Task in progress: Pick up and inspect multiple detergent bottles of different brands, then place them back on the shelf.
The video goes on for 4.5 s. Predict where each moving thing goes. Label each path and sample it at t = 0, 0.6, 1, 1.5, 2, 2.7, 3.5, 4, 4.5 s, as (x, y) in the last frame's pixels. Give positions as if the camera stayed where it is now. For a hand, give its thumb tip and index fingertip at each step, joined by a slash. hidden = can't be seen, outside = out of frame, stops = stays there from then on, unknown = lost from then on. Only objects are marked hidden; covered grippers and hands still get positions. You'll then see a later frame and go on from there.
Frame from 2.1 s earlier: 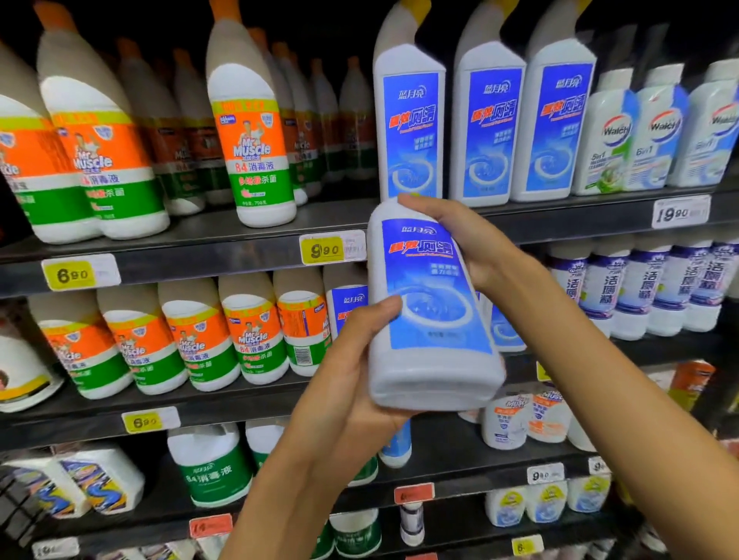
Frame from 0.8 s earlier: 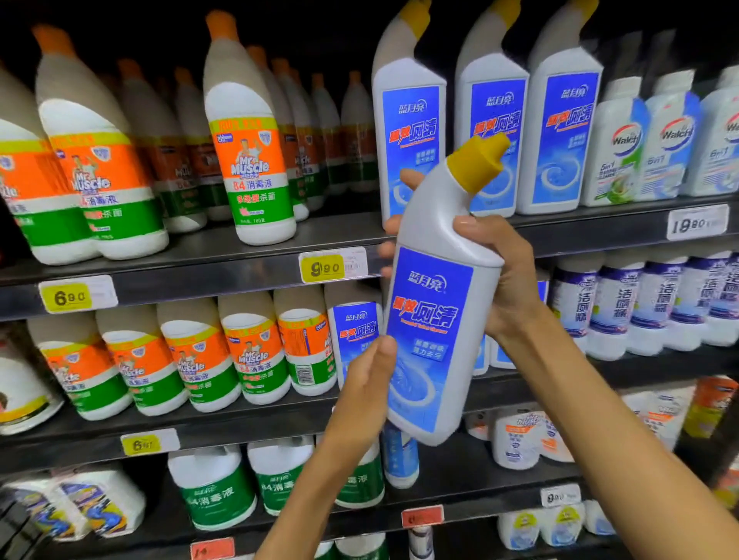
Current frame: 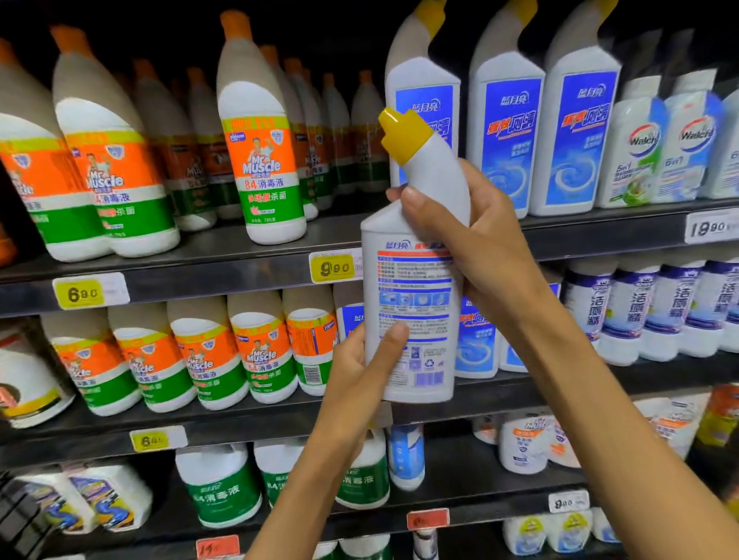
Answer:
white toilet cleaner bottle with blue label and yellow cap: (416, 277) (419, 277) (403, 279) (412, 222) (358, 137) (343, 139) stops
white toilet cleaner bottle with blue label and yellow cap: (425, 106) (425, 106) (425, 106) (425, 106) (425, 106) (425, 106) (425, 106) (423, 108) (413, 141)
left hand: (415, 321)/(416, 313) (420, 326)/(402, 289) (422, 376)/(413, 325) (399, 281)/(396, 266) (346, 186)/(353, 178) (336, 193)/(326, 175) (357, 173)/(355, 136) (408, 193)/(388, 158) (408, 215)/(408, 223)
right hand: (401, 195)/(406, 177) (401, 155)/(398, 187) (402, 151)/(391, 185) (415, 99)/(411, 134) (356, 88)/(373, 68) (341, 151)/(378, 89) (424, 70)/(456, 34) (402, 90)/(435, 54) (425, 84)/(409, 107)

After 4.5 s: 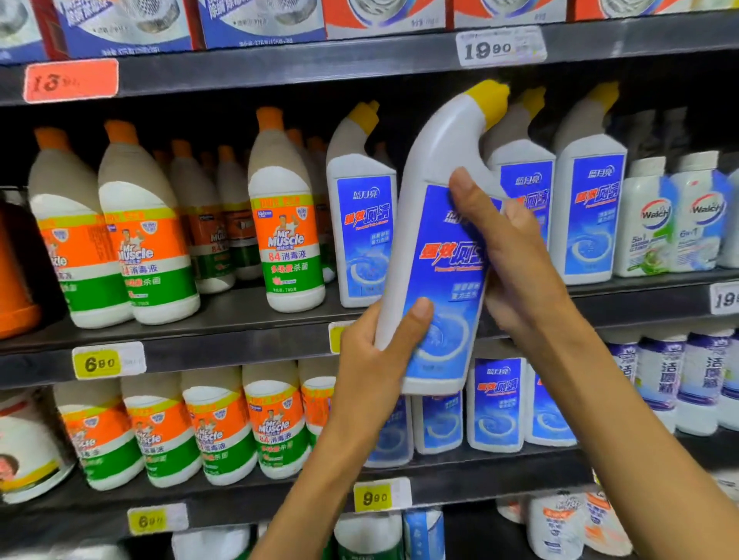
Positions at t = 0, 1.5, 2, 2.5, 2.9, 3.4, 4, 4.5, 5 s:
white toilet cleaner bottle with blue label and yellow cap: (450, 248) (648, 393) (641, 388) (633, 383) (643, 368) (633, 370) (616, 366) (532, 311) (474, 206)
left hand: (438, 303)/(434, 305) (593, 403)/(600, 398) unknown
right hand: (452, 183)/(434, 197) (558, 257)/(522, 276) unknown

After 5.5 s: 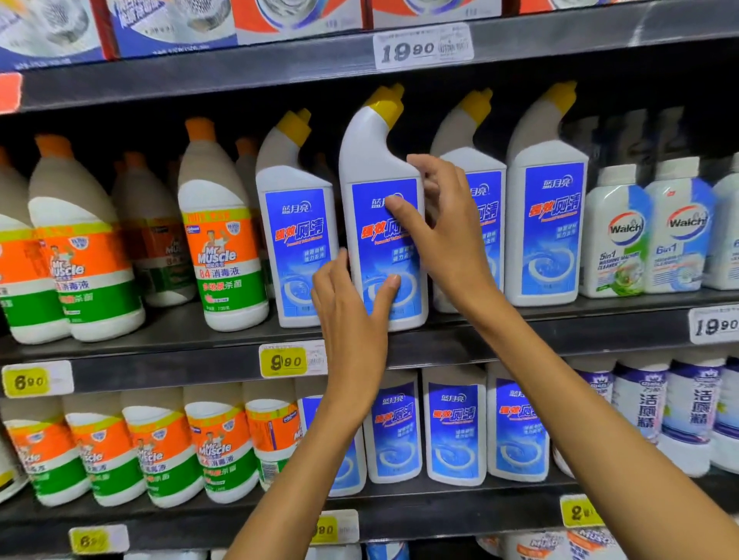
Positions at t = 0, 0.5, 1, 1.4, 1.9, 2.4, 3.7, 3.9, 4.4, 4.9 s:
white toilet cleaner bottle with blue label and yellow cap: (478, 208) (478, 208) (478, 208) (475, 205) (532, 230) (484, 400) (488, 424) (497, 449) (492, 445) (506, 456)
left hand: (393, 274)/(352, 248) (392, 296)/(353, 243) (399, 288)/(396, 237) (447, 301)/(422, 246) (506, 352)/(459, 289) (481, 458)/(483, 442) (431, 456)/(484, 452) (458, 480)/(497, 468) (546, 559)/(510, 472) outside/(498, 479)
right hand: (389, 196)/(412, 164) (388, 208)/(410, 158) (450, 165)/(492, 116) (447, 189)/(491, 142) (513, 210)/(558, 146) (489, 318)/(448, 318) (505, 272)/(479, 279) (503, 277)/(459, 290) (490, 255)/(460, 296) (476, 279)/(455, 311)

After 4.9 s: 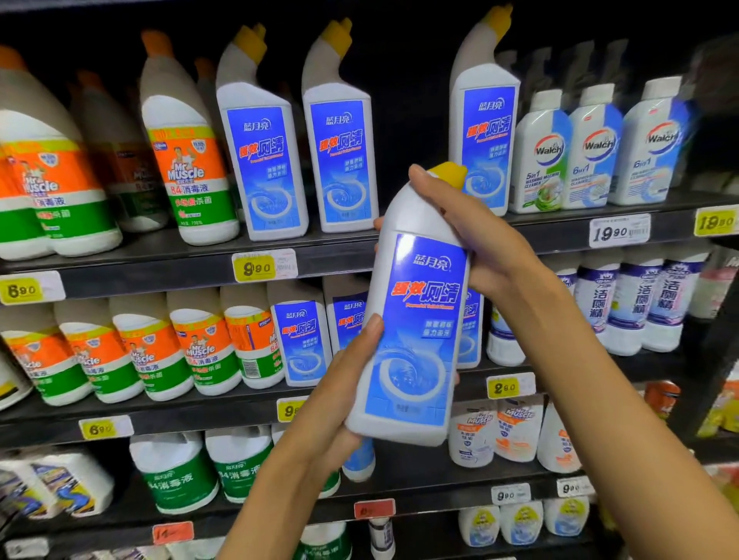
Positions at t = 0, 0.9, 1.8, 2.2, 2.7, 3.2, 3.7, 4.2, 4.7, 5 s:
white toilet cleaner bottle with blue label and yellow cap: (418, 306) (415, 294) (424, 277) (430, 283) (402, 288) (405, 285) (408, 212) (423, 137) (414, 135) (414, 134)
left hand: (396, 338)/(419, 333) (404, 332)/(431, 318) (394, 330)/(401, 314) (410, 317)/(401, 294) (386, 338)/(427, 319) (373, 312)/(407, 317) (431, 269)/(421, 249) (425, 213)/(401, 167) (420, 208)/(380, 152) (416, 205)/(379, 159)
right hand: (403, 177)/(392, 210) (411, 167)/(383, 192) (409, 243)/(402, 192) (436, 191)/(411, 184) (406, 181)/(387, 193) (410, 180)/(370, 194) (403, 107)/(405, 118) (421, 60)/(420, 70) (410, 74)/(423, 52) (420, 105)/(433, 66)

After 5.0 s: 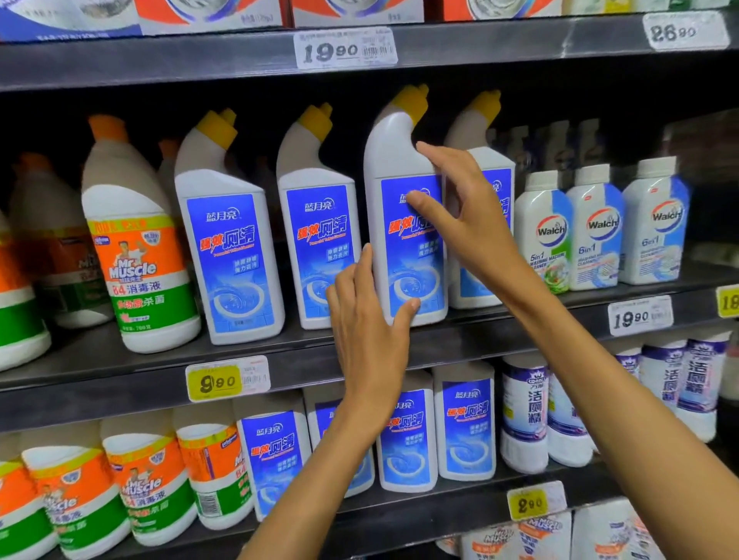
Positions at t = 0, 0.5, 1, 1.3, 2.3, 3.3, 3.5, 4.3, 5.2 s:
white toilet cleaner bottle with blue label and yellow cap: (487, 202) (487, 202) (487, 202) (518, 208) (735, 363) (690, 441) (695, 462) outside (667, 426)
left hand: (413, 297)/(367, 247) (408, 303)/(372, 254) (436, 299)/(417, 253) (488, 289)/(457, 246) (653, 399)/(603, 394) (598, 455)/(599, 441) (612, 482)/(614, 460) (683, 490)/(687, 473) (607, 468)/(517, 378)
right hand: (412, 191)/(424, 151) (404, 213)/(422, 157) (472, 172)/(514, 130) (472, 183)/(496, 156) (615, 224)/(546, 247) (584, 288)/(557, 295) (575, 294)/(531, 321) (573, 279)/(559, 312) (688, 476)/(653, 422)

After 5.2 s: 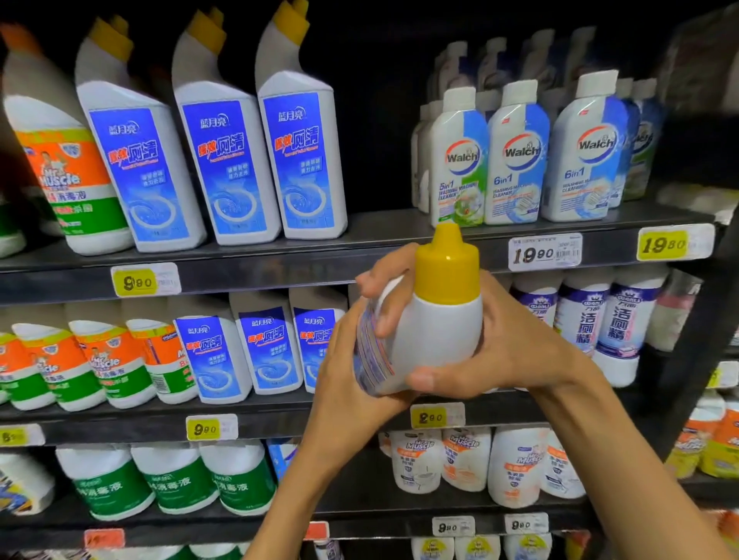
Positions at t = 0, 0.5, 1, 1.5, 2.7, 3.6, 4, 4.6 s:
white toilet cleaner bottle with blue label and yellow cap: (416, 329) (396, 345) (396, 321) (404, 300) (388, 148) (380, 127) stops
left hand: (431, 377)/(380, 297) (371, 403)/(387, 377) (381, 340)/(409, 343) (404, 386)/(382, 329) (384, 188)/(367, 177) (387, 209)/(347, 158) (385, 218)/(349, 169) (460, 218)/(430, 165)
right hand: (403, 366)/(379, 318) (381, 252)/(377, 257) (393, 234)/(378, 234) (404, 301)/(395, 223) (391, 99)/(394, 104) (385, 130)/(419, 66) (385, 137)/(416, 70) (457, 120)/(475, 88)

